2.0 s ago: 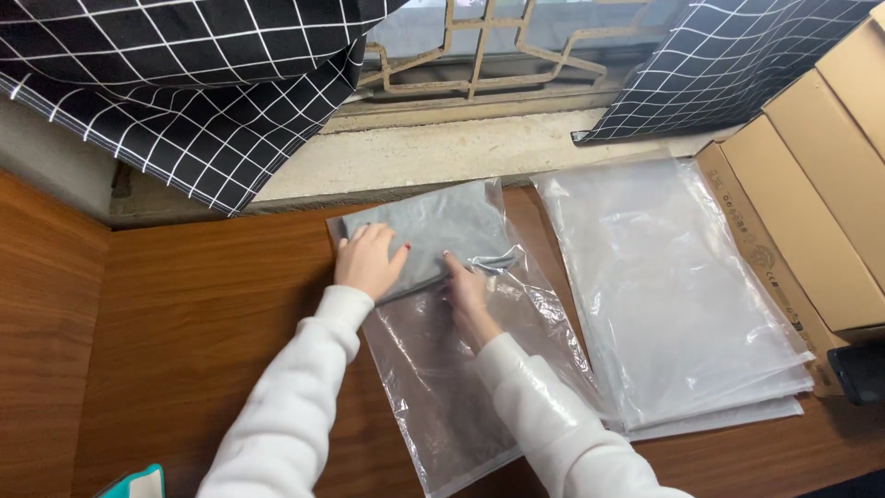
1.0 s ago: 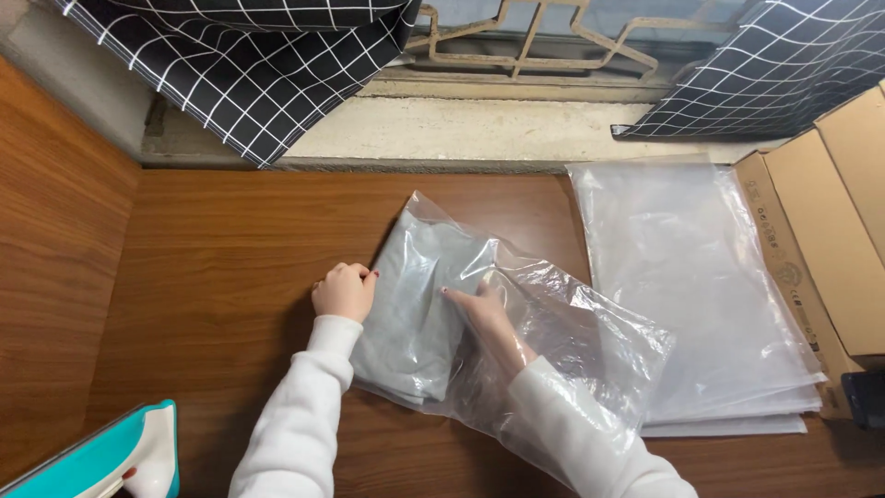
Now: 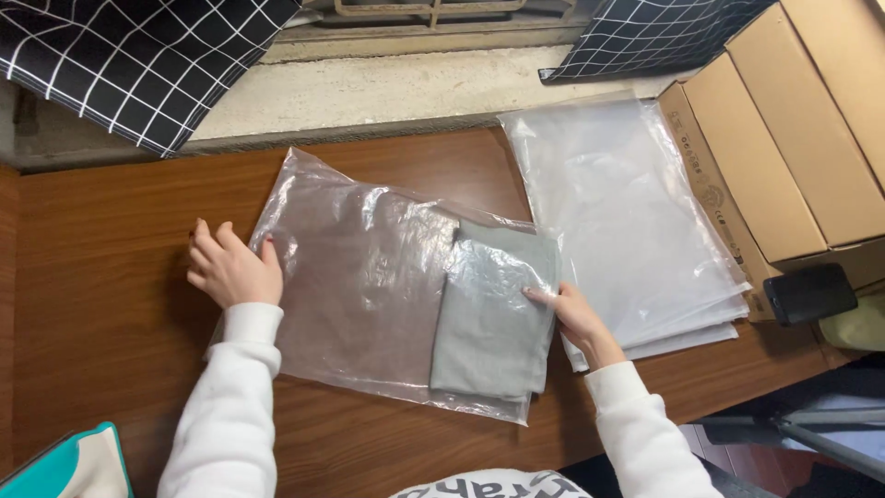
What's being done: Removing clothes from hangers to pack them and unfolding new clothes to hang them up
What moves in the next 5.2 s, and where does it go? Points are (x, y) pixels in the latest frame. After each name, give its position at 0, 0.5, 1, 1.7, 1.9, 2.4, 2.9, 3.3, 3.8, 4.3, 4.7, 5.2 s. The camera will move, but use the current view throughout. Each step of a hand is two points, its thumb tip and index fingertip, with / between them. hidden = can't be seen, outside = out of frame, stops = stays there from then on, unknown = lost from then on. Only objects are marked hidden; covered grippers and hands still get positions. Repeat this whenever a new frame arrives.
gray T-shirt: (495, 313) (521, 320) (527, 373) (525, 382) (525, 382) (525, 382) (525, 382) (525, 382) (529, 376) (452, 301) (441, 293) (438, 285)
clear plastic bag: (387, 290) (372, 279) (312, 259) (313, 270) (313, 268) (456, 224) (628, 219) (617, 219) (630, 225) stops
left hand: (266, 242)/(225, 225) (341, 271)/(304, 242) (269, 251)/(227, 216) (304, 361)/(315, 379) (302, 353)/(312, 370) (373, 289)/(369, 307) (568, 245)/(565, 251) (561, 240)/(547, 246) (512, 321)/(498, 300) (420, 253)/(397, 227) (482, 390)/(461, 354) (493, 355)/(468, 320)
right hand: (518, 292)/(522, 286) (540, 302)/(548, 285) (551, 346)/(549, 334) (451, 210)/(462, 197) (451, 210)/(457, 209) (617, 164)/(631, 173) (759, 276)/(807, 268) (647, 288)/(668, 271) (651, 294)/(675, 271) (503, 349)/(513, 312) (512, 333)/(514, 306) (492, 330)/(483, 302)

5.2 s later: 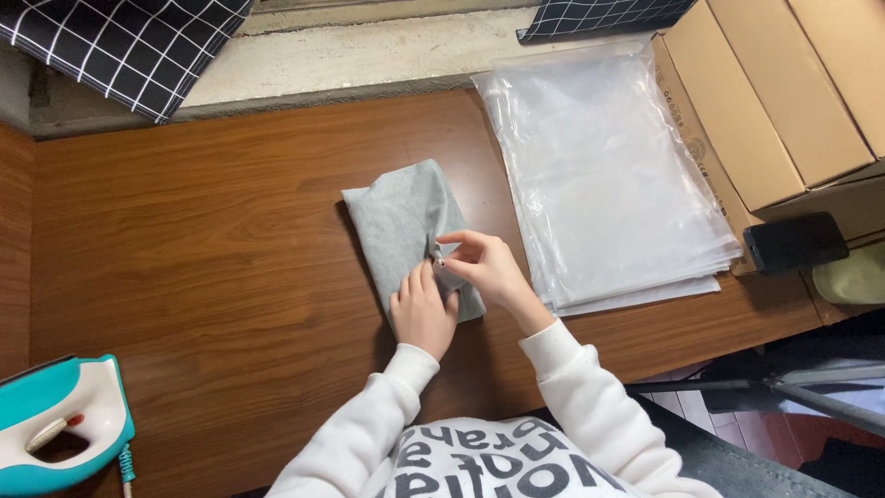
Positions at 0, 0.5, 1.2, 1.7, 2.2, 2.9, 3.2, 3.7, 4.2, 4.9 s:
gray T-shirt: (405, 235) (409, 255) (348, 272) (357, 279) (374, 262) (390, 246) (401, 238) (399, 237) (392, 238) (362, 249)
left hand: (455, 298)/(429, 263) (384, 283)/(377, 295) (290, 303)/(267, 283) (300, 300)/(270, 275) (309, 220)/(272, 189) (351, 213)/(331, 178) (361, 213)/(336, 182) (356, 225)/(343, 209) (371, 204)/(354, 215) (231, 212)/(228, 228)
right hand: (444, 266)/(435, 240) (454, 260)/(460, 247) (389, 263)/(389, 232) (388, 262)/(395, 227) (414, 295)/(419, 280) (412, 250)/(423, 212) (437, 168)/(447, 141) (427, 148)/(438, 138) (332, 173)/(329, 181) (401, 185)/(405, 157)

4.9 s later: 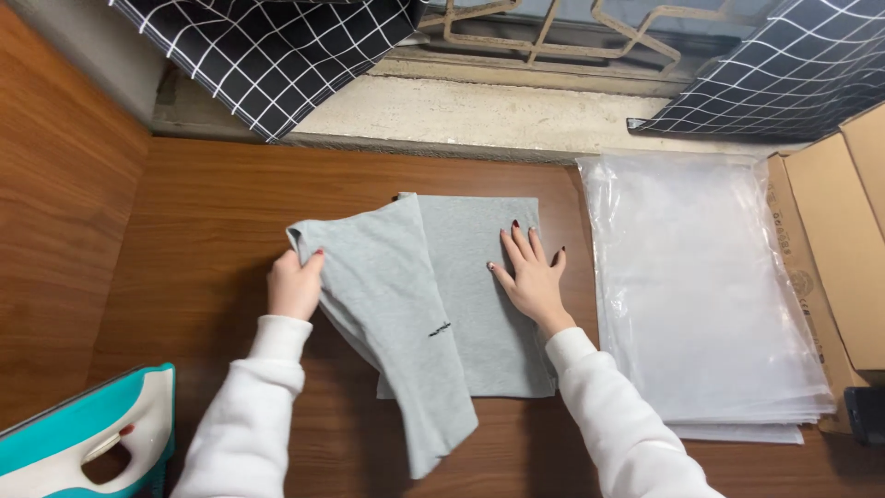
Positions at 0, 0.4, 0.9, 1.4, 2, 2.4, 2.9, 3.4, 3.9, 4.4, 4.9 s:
gray T-shirt: (431, 311) (412, 284) (410, 286) (412, 285) (417, 288) (418, 284) (418, 284) (412, 306) (409, 385) (411, 398) (410, 341)
left hand: (320, 253)/(311, 264) (252, 207)/(242, 210) (293, 302)/(274, 307) (274, 290)/(254, 296) (398, 269)/(380, 233) (354, 259)/(330, 228) (338, 249)/(317, 222) (344, 413)/(326, 363) outside/(306, 472) (279, 472)/(274, 468) (271, 214)/(273, 217)
right hand: (493, 264)/(501, 234) (512, 250)/(519, 219) (488, 290)/(509, 257) (496, 292)/(515, 259) (429, 276)/(440, 238) (502, 261)/(515, 231) (493, 246)/(504, 216) (506, 392)/(516, 343) (538, 486)/(524, 450) (566, 439)/(559, 433) (530, 205)/(534, 203)

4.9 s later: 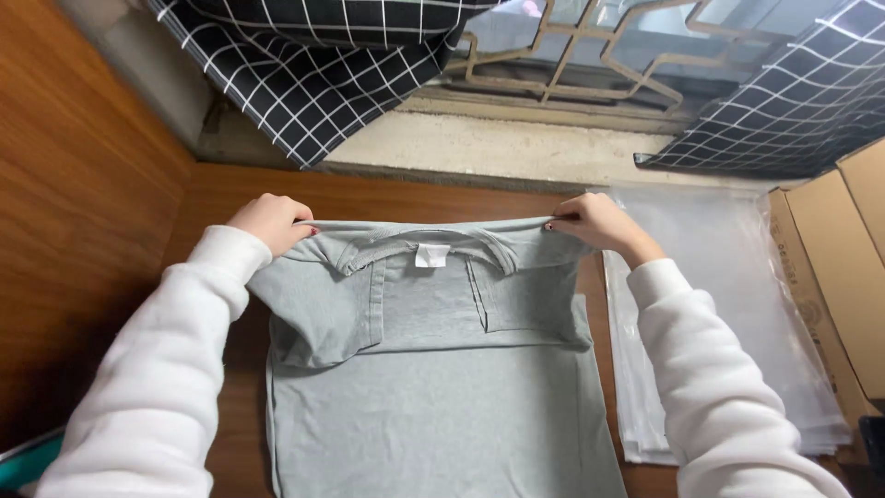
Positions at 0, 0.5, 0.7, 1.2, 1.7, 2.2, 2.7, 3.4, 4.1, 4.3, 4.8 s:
gray T-shirt: (436, 353) (434, 280) (434, 275) (432, 330) (433, 366) (438, 394) (446, 402) (449, 364) (451, 332) (448, 334) (446, 350)
left hand: (310, 229)/(311, 232) (333, 150)/(318, 125) (349, 220)/(331, 200) (341, 408)/(318, 373) (347, 417)/(323, 382) (355, 484)/(328, 443) (381, 430)/(360, 390) (365, 290)/(374, 272) (397, 221)/(384, 197) (391, 252)/(379, 223) (411, 286)/(387, 256)
right hand: (550, 226)/(553, 225) (522, 150)/(527, 123) (510, 208)/(520, 177) (523, 403)/(538, 362) (526, 415)/(537, 378) (533, 478)/(545, 434) (511, 441)/(523, 398) (536, 303)/(534, 293) (515, 217)/(523, 198) (513, 256)/(517, 230) (482, 331)/(494, 294)

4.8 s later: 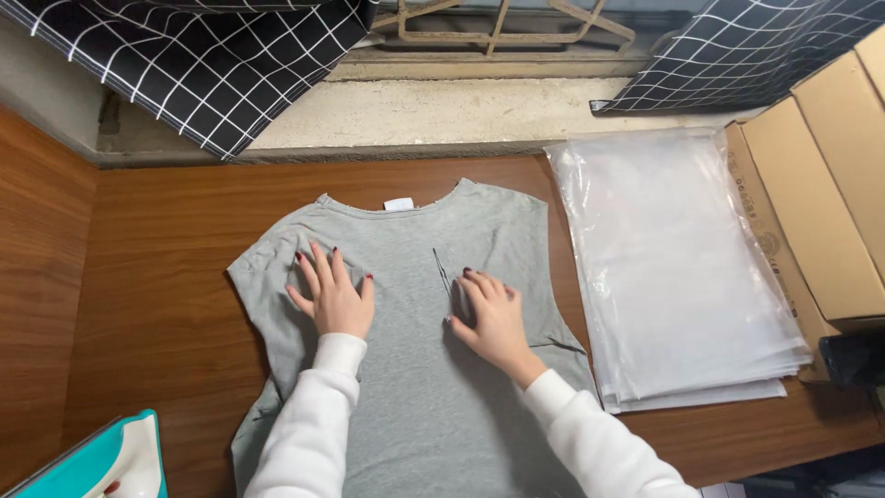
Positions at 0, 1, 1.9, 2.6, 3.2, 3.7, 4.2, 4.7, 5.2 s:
gray T-shirt: (415, 346) (447, 338) (458, 332) (462, 330) (462, 330) (461, 335) (462, 319) (427, 311) (407, 340)
left hand: (368, 282)/(337, 254) (371, 285)/(341, 258) (443, 275)/(425, 245) (446, 273)/(428, 244) (446, 273)/(427, 243) (446, 274)/(428, 244) (444, 277)/(426, 244) (375, 309)/(340, 280) (358, 308)/(348, 302)
right hand: (449, 321)/(458, 280) (667, 267)/(669, 265) (619, 262)/(623, 267) (686, 235)/(682, 242) (636, 291)/(647, 295) (662, 327)/(670, 328) (596, 267)/(613, 246) (459, 241)/(478, 205) (394, 259)/(405, 223)

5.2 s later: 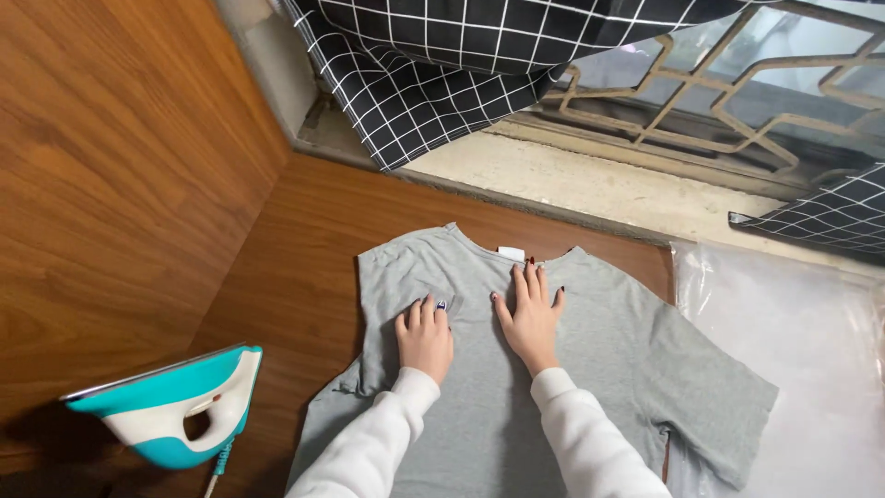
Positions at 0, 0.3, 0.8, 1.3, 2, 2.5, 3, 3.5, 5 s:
gray T-shirt: (481, 373) (476, 373) (468, 373) (466, 377) (475, 374) (487, 363) (494, 357) (515, 398) (613, 481)
left hand: (447, 328)/(440, 319) (382, 290)/(377, 288) (289, 280)/(264, 256) (295, 324)/(285, 300) (363, 289)/(337, 269) (436, 286)/(421, 252) (443, 248)/(438, 225) (474, 314)/(475, 313) (676, 325)/(670, 318)
right hand: (495, 296)/(515, 267) (495, 296)/(515, 269) (495, 296)/(514, 269) (495, 297)/(514, 270) (493, 295)/(514, 267) (563, 300)/(583, 271) (570, 308)/(588, 283) (538, 313)/(517, 333) outside

